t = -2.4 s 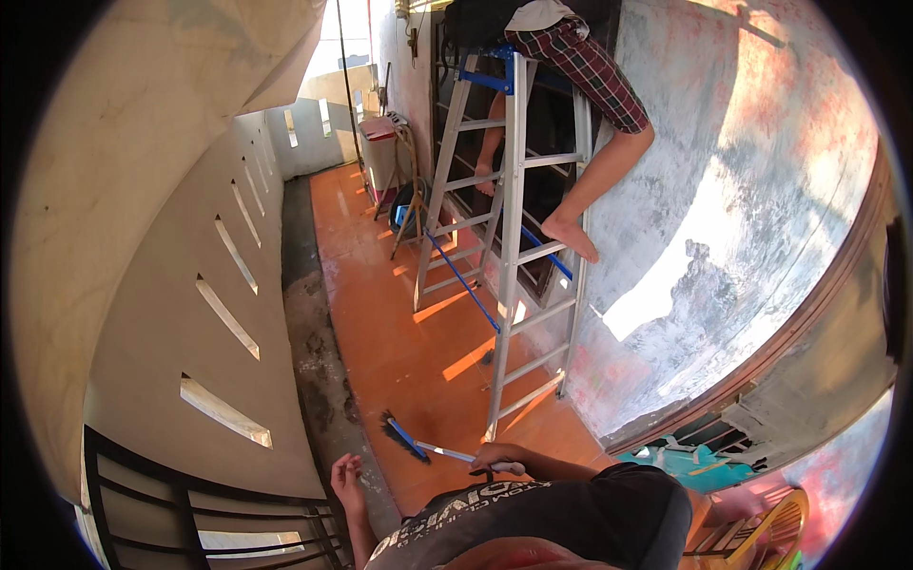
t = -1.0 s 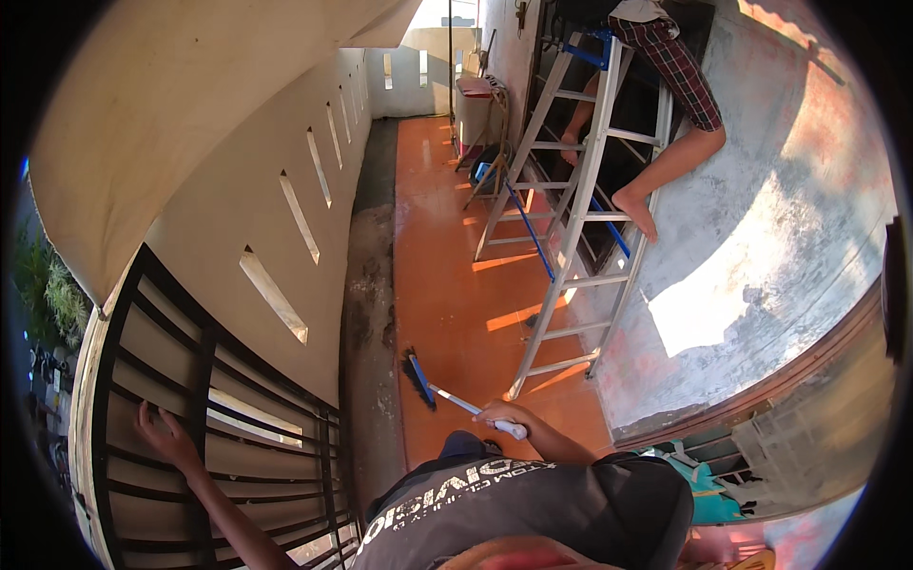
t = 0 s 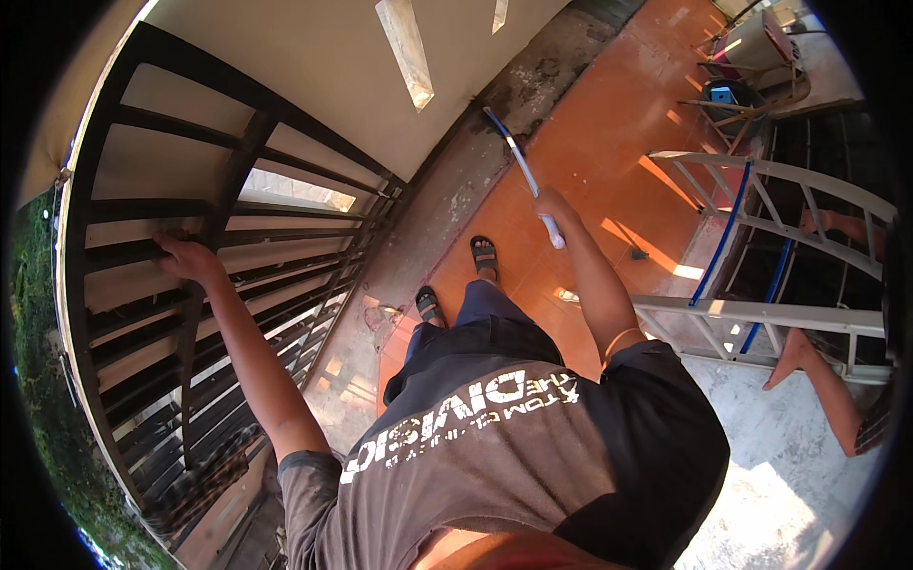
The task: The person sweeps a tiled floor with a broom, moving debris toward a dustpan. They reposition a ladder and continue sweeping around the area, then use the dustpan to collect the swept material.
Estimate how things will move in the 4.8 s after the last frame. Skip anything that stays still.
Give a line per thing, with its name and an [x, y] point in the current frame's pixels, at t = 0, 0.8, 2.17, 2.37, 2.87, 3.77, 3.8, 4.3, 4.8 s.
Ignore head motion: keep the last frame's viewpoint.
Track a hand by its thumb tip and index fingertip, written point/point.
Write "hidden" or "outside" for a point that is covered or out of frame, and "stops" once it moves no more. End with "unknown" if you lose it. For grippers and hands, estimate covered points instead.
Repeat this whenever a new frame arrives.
blue broom with white handle: [521, 162] [524, 180] [458, 218] [424, 259] [496, 196] [479, 259] [483, 256] [462, 208] [477, 178]
left hand: [156, 233]/[160, 231] [154, 249]/[163, 242] [158, 251]/[160, 247] [155, 243]/[167, 234] [242, 289]/[234, 279] [344, 401]/[347, 388] [345, 400]/[347, 387] [396, 383]/[391, 371] [453, 372]/[445, 361]
right hand: [532, 208]/[537, 208] [558, 214]/[557, 216] [473, 259]/[476, 254] [450, 290]/[451, 288] [537, 226]/[537, 220] [553, 262]/[556, 266] [555, 259]/[562, 261] [524, 154]/[531, 144] [534, 121]/[535, 112]

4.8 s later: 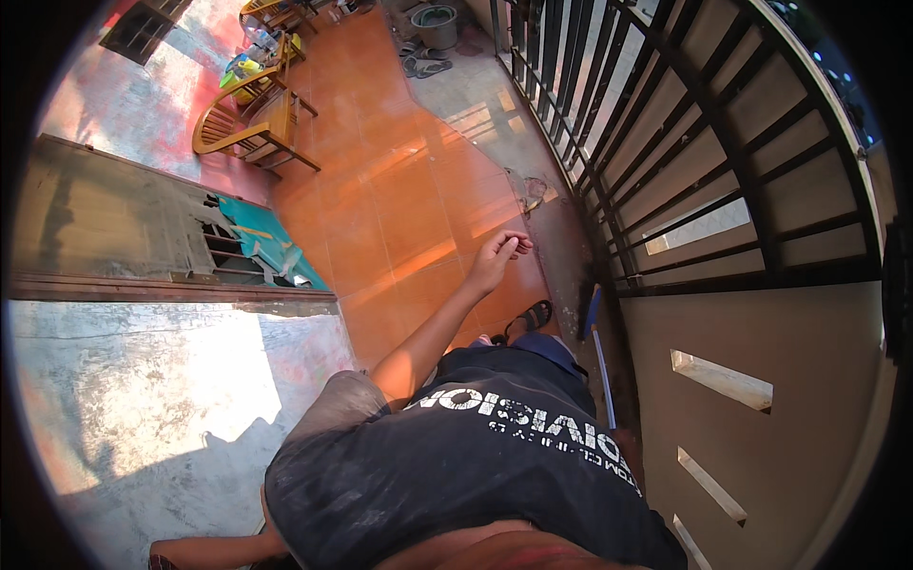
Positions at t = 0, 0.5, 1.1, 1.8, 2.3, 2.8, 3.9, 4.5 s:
blue broom with white handle: [599, 356] [600, 398] [608, 344] [605, 357] [634, 363] [634, 389] [616, 450] [555, 304]
left hand: [513, 239]/[524, 239] [485, 302]/[497, 299] [509, 339]/[516, 336] [504, 365]/[511, 362] [511, 367]/[519, 363] [509, 372]/[517, 368] [563, 304]/[568, 305] [482, 184]/[488, 191]
right hand: [609, 430]/[613, 435] [601, 456]/[602, 462] [627, 404]/[628, 409] [632, 402]/[636, 402] [666, 413]/[669, 419] [668, 395]/[671, 397] [608, 464]/[604, 463] [539, 288]/[538, 289]

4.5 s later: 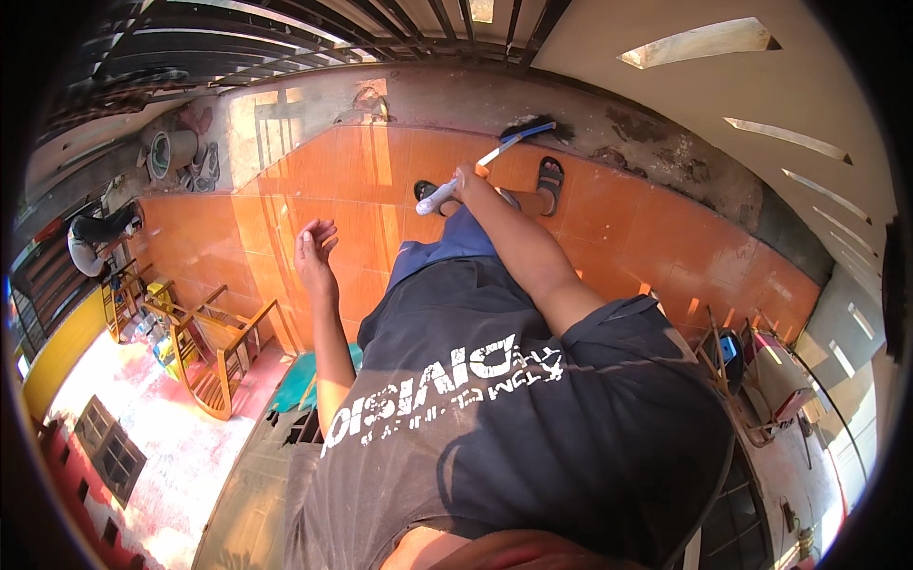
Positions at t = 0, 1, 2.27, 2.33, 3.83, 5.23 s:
blue broom with white handle: [491, 157] [391, 121] [287, 143] [274, 145] [197, 172] [195, 185]
left hand: [306, 231]/[319, 220] [193, 226]/[202, 214] [153, 241]/[155, 233] [154, 238]/[156, 231] [146, 231]/[148, 228] [163, 156]/[161, 152]
right hand: [464, 166]/[465, 167] [376, 131]/[374, 131] [299, 154]/[305, 160] [283, 151]/[290, 157] [203, 183]/[202, 187] [177, 229]/[184, 220]

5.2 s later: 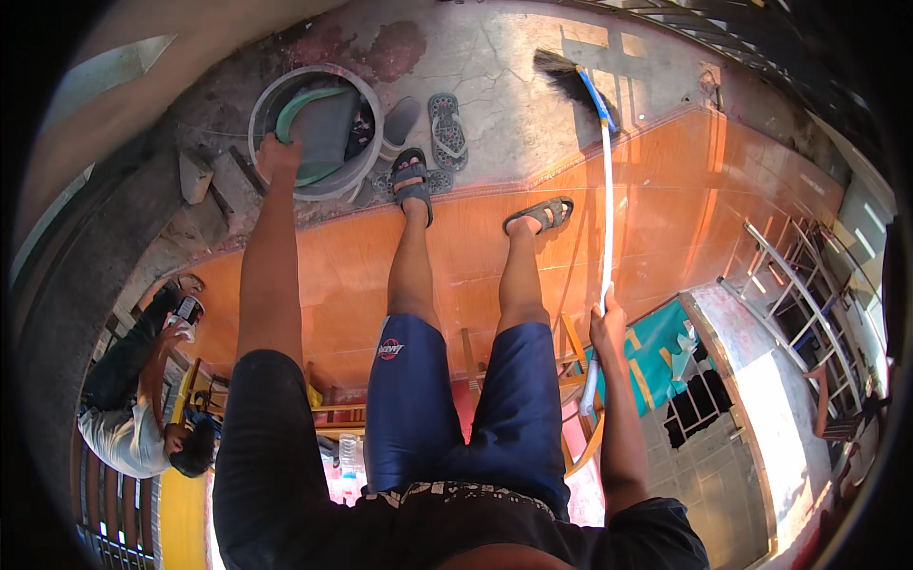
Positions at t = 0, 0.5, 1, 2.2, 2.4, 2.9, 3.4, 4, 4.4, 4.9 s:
blue broom with white handle: [608, 199] [631, 238] [684, 322] [800, 256] [806, 211] [770, 174] [770, 173] [789, 190] [774, 177] [786, 174]
green dustpan: [317, 128] [356, 233] [588, 166] [769, 123] [757, 129] [674, 78] [671, 67] stops
left hand: [297, 142]/[275, 138] [305, 260]/[265, 249] [519, 156]/[460, 145] [761, 115]/[744, 98] [748, 124]/[734, 115] [661, 69]/[646, 61] [659, 59]/[645, 49] [665, 79]/[643, 72] [667, 97]/[648, 89] [670, 67]/[654, 54]
right hand: [600, 303]/[614, 278] [601, 311]/[612, 291] [634, 386]/[643, 369] [783, 277]/[782, 277] [795, 222]/[793, 220] [761, 210]/[764, 202] [766, 207]/[766, 198] [787, 236]/[787, 226] [775, 225]/[776, 210] [780, 194]/[778, 189]

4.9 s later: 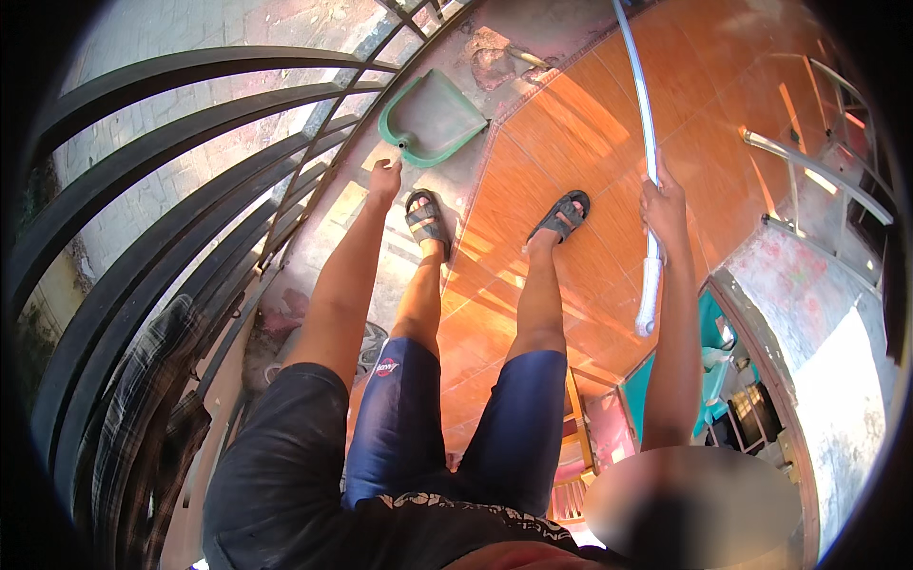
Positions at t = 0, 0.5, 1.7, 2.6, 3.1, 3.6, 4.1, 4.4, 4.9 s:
blue broom with white handle: [645, 114] [601, 174] [588, 119] [562, 131] [629, 51] [550, 167] [557, 208] [515, 245] [589, 211]
left hand: [401, 163]/[387, 162] [414, 162]/[404, 161] [430, 179]/[431, 176] [407, 192]/[403, 186] [419, 198]/[418, 192] [409, 191]/[403, 185] [409, 148]/[403, 150] [406, 151]/[402, 155] [405, 154]/[400, 159]
right hand: [641, 185]/[651, 159] [611, 273]/[615, 244] [559, 147]/[579, 128] [535, 186]/[549, 161] [624, 42]/[626, 50] [521, 267]/[540, 238] [579, 322]/[590, 281] [579, 402]/[583, 360] [616, 335]/[624, 285]

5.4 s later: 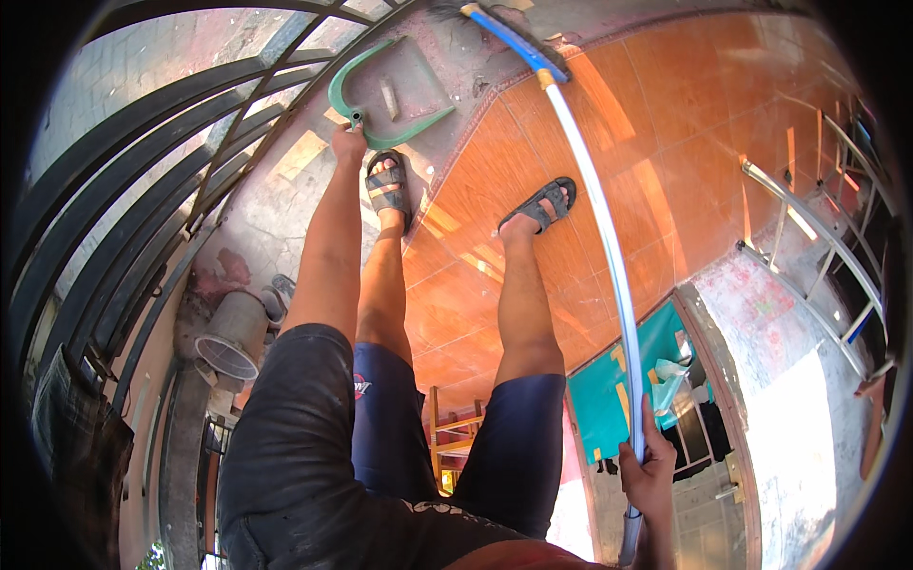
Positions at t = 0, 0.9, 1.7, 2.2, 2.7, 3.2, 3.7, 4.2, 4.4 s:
blue broom with white handle: [606, 235] [574, 248] [437, 303] [485, 273] [484, 304] [664, 321] [617, 329] [426, 426] [360, 451]
green dustpan: [389, 94] [382, 130] [336, 164] [341, 158] [341, 170] [265, 288] [230, 456] stops
left hand: [360, 125]/[350, 128] [360, 163]/[357, 171] [327, 180]/[327, 187] [320, 185]/[313, 186] [333, 199]/[328, 197] [290, 305]/[283, 291] [257, 429]/[256, 418] [249, 428]/[252, 422] [237, 425]/[242, 417]
right hand: [625, 449]/[641, 396] [628, 445]/[635, 396] [503, 461]/[499, 420] [494, 429]/[510, 388] [513, 484]/[527, 450] [615, 430]/[640, 400] [629, 403]/[641, 370] [504, 484]/[510, 452] [466, 512]/[463, 486]

